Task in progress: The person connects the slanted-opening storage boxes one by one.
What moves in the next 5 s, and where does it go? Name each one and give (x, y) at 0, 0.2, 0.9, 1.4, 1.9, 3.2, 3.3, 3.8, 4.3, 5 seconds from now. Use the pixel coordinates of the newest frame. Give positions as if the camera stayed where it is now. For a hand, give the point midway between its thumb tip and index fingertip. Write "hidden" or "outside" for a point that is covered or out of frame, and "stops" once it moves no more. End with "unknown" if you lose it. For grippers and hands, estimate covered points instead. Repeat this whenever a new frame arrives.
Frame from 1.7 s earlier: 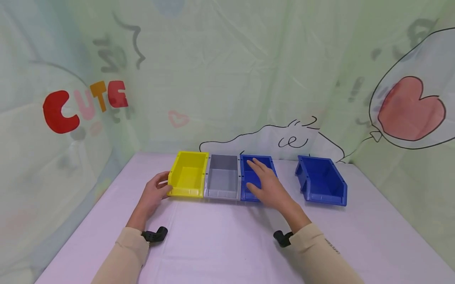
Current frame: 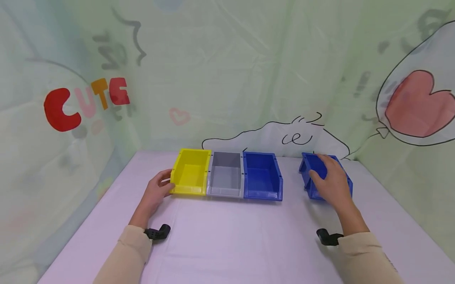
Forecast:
blue storage box: (326, 177) (326, 177) (326, 177) (326, 178) (326, 177) (320, 169) (319, 168) (309, 166) (305, 166) (303, 166)
right hand: (325, 161) (338, 162) (354, 173) (359, 178) (358, 181) (350, 170) (349, 170) (338, 167) (334, 167) (332, 167)

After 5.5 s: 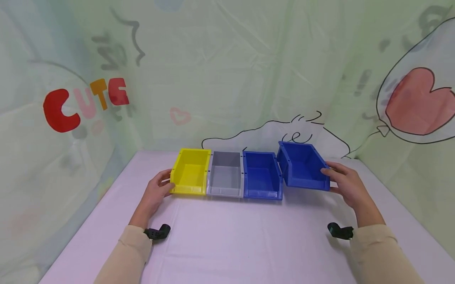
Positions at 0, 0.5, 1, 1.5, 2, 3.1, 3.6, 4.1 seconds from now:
right hand: (333, 165) (332, 165) (331, 166) (331, 166) (332, 159) (308, 162) (299, 167) (294, 169)

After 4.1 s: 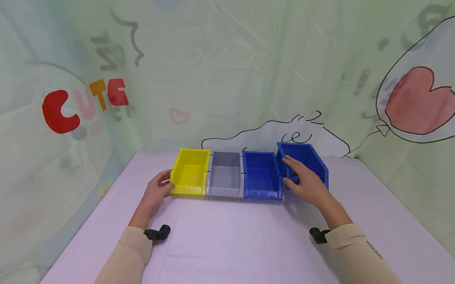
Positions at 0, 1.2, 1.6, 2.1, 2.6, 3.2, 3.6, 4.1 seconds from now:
blue storage box: (301, 166) (302, 167) (302, 168) (301, 168) (300, 171) (299, 174) stops
right hand: (294, 169) (292, 171) (293, 171) (292, 172) (292, 175) (291, 177) (291, 177) (287, 180)

